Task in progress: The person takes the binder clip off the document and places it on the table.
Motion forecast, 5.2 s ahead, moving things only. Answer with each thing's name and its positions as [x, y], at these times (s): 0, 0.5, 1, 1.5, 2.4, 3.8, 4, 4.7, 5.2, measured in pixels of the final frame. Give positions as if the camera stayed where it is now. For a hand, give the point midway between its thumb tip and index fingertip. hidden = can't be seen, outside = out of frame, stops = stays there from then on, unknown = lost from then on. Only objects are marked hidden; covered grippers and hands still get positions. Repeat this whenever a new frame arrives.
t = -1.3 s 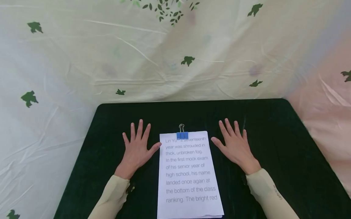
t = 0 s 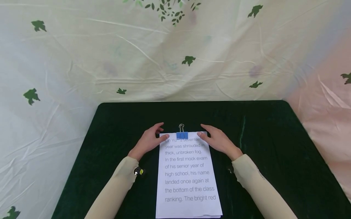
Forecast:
right hand: [200, 130] [199, 132] [200, 134] [200, 133] [206, 133] [186, 125] stops

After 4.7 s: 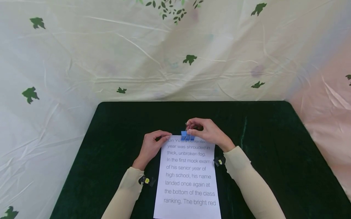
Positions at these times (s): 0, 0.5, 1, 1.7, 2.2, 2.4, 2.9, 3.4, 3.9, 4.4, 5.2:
blue binder clip: [188, 134] [187, 132] [187, 128] [198, 127] [210, 132] [214, 134] [222, 137] [226, 144] [224, 149] [225, 152] [225, 152]
right hand: [187, 129] [186, 127] [189, 122] [200, 122] [212, 126] [217, 128] [226, 128] [229, 135] [226, 140] [225, 142] [228, 143]

